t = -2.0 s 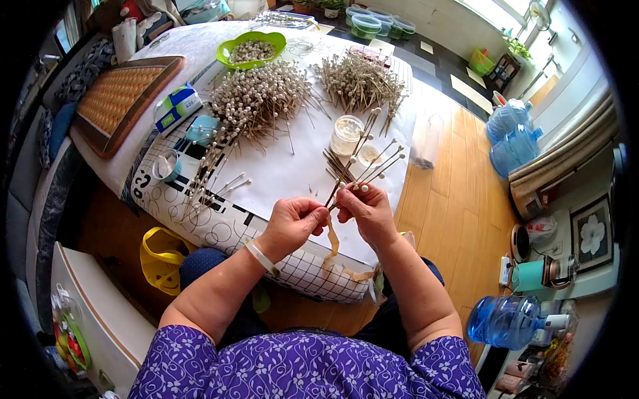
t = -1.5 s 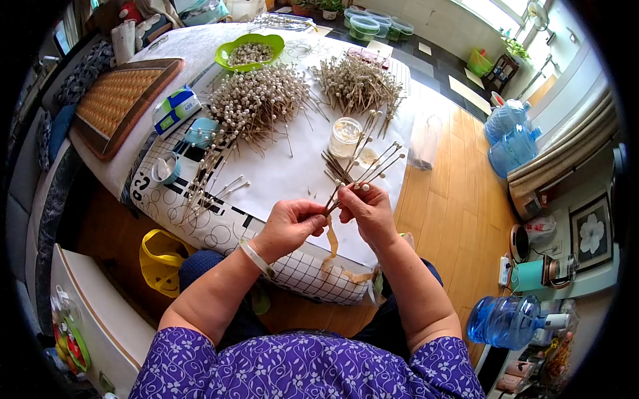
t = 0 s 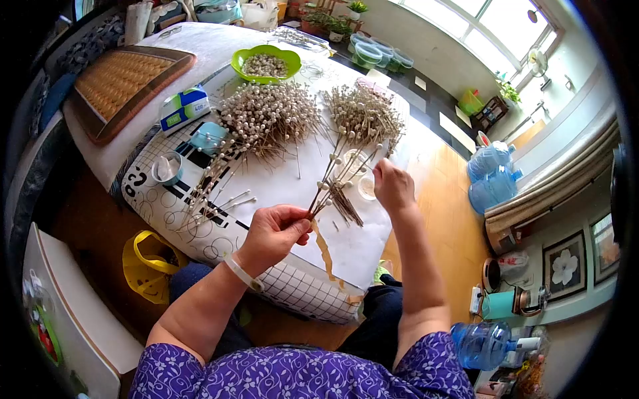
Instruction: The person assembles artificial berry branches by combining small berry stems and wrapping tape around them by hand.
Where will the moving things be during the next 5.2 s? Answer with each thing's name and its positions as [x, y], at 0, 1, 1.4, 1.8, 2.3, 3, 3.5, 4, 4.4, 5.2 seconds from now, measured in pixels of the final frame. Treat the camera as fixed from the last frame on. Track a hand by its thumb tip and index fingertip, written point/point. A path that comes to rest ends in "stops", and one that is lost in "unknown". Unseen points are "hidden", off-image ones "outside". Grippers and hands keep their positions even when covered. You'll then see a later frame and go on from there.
artificial white berry branch: [334, 178] [321, 174] [324, 177] [326, 176] [328, 178] [330, 181] [332, 181] [339, 183] stops
thin glue applicator stick: [368, 168] [356, 154] [346, 214] [333, 215] [334, 215] [337, 216] [377, 201] [369, 191] [373, 189] [368, 185]
right hand: [383, 170]/[384, 170] [369, 162]/[367, 160] [360, 216]/[362, 217] [351, 217]/[354, 218] [352, 218]/[356, 221] [358, 215]/[358, 218] [389, 204]/[391, 207] [379, 196]/[379, 195] [381, 194]/[385, 197] [378, 195]/[374, 189]

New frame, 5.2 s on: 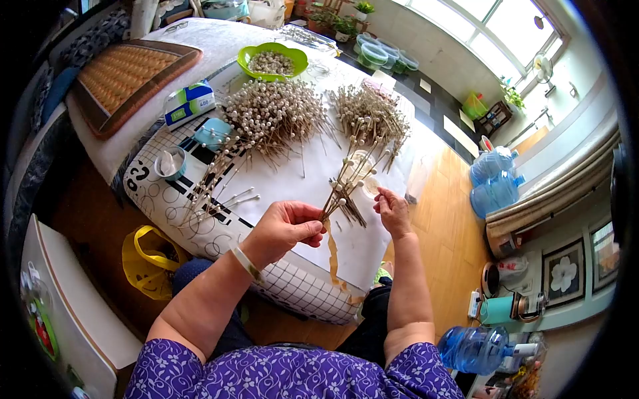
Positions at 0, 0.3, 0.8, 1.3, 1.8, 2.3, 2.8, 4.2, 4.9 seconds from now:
artificial white berry branch: [345, 182] [346, 182] [353, 188] [366, 205] [377, 199] [381, 201] [384, 203] [383, 201] [380, 195]
tan floral tape strip: [333, 262] [333, 262] [334, 268] [333, 276] [337, 267] [338, 268] [346, 265] [354, 266] [345, 276]
left hand: [321, 225]/[327, 217] [321, 225]/[328, 217] [326, 228]/[331, 223] [335, 241]/[341, 237] [329, 237]/[339, 230] [331, 238]/[341, 229] [332, 234]/[334, 230] [332, 228]/[330, 227] [339, 233]/[342, 231]
right hand: [381, 197]/[378, 190] [371, 199]/[371, 193] [372, 208]/[367, 205] [362, 214]/[357, 216] [361, 211]/[354, 211] [354, 215]/[352, 214] [363, 211]/[362, 213] [342, 223]/[342, 224] [347, 220]/[339, 224]

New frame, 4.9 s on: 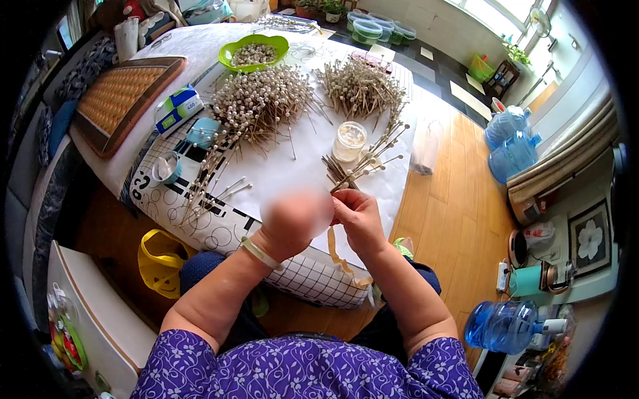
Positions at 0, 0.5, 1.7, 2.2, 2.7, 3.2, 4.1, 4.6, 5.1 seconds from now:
artificial white berry branch: [364, 165] [368, 165] [360, 166] [361, 165] [358, 167] [357, 165] [357, 167] [354, 168] [326, 168]
left hand: [323, 211]/[325, 208] [328, 213]/[331, 207] [324, 209]/[322, 210] [316, 194]/[324, 208] [325, 209]/[328, 216] [328, 212]/[329, 217] [333, 218]/[335, 222] [332, 212]/[327, 219] [328, 211]/[333, 211]
right hand: [331, 196]/[325, 201] [336, 200]/[334, 207] [329, 202]/[328, 208] [337, 198]/[338, 208] [335, 200]/[333, 207] [331, 202]/[332, 212] [335, 207]/[337, 212] [335, 206]/[332, 208] [327, 213]/[329, 213]

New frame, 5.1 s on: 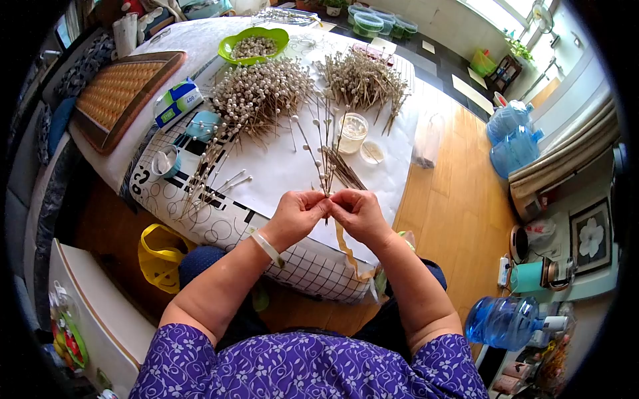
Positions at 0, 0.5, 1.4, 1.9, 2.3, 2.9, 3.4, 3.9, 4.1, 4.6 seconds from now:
artificial white berry branch: [326, 160] [338, 155] [328, 155] [331, 152] [327, 151] [327, 150] [340, 145] [321, 154] [331, 152] [321, 150]

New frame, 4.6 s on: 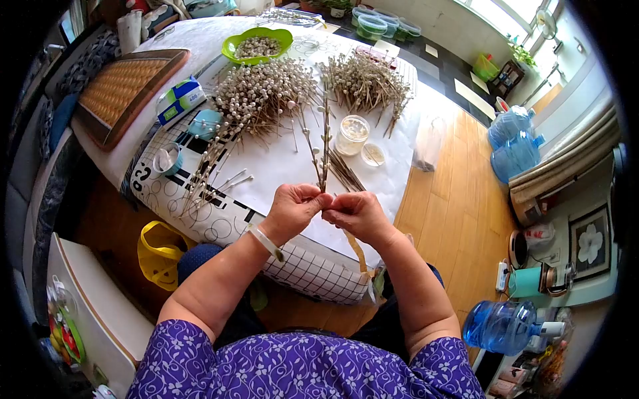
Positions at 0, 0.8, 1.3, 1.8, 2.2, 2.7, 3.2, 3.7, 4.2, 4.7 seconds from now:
artificial white berry branch: [323, 152] [329, 152] [326, 148] [320, 149] [326, 147] [318, 150] [328, 149] [337, 149] [320, 146] [333, 150]
tan floral tape strip: [356, 249] [358, 253] [357, 253] [358, 253] [360, 255] [362, 256] [364, 256] [361, 253] [362, 235] [354, 229]
right hand: [328, 212]/[331, 215] [326, 214]/[329, 216] [324, 216]/[328, 217] [326, 215]/[330, 218] [327, 215]/[328, 215] [328, 213]/[330, 214] [330, 211]/[331, 211] [327, 212]/[330, 217] [348, 202]/[348, 209] [331, 194]/[332, 200]

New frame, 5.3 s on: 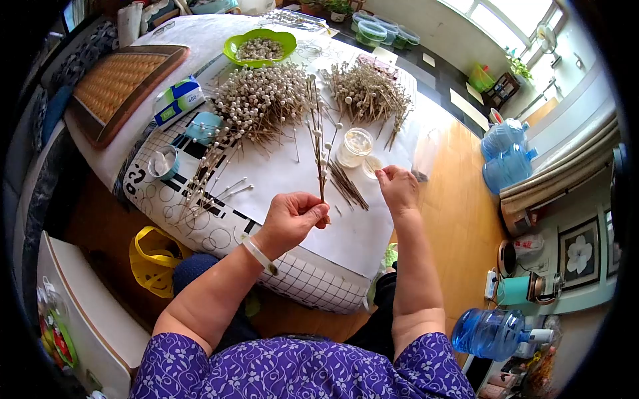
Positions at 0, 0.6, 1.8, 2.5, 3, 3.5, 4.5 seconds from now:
artificial white berry branch: [321, 153] [294, 153] [299, 155] [321, 153] [352, 160] [366, 164] [372, 169]
thin glue applicator stick: [372, 168] [344, 202] [325, 214] [373, 168] [374, 170] hidden hidden
left hand: [327, 207]/[328, 212] [310, 189]/[313, 194] [316, 189]/[317, 195] [324, 203]/[320, 206] [337, 218]/[333, 218] [341, 226]/[344, 226] [341, 227]/[345, 225]
right hand: [380, 171]/[384, 174] [355, 210]/[359, 211] [336, 222]/[343, 226] [379, 168]/[387, 174] [336, 198]/[337, 205] [353, 192]/[351, 196] [367, 187]/[368, 190]

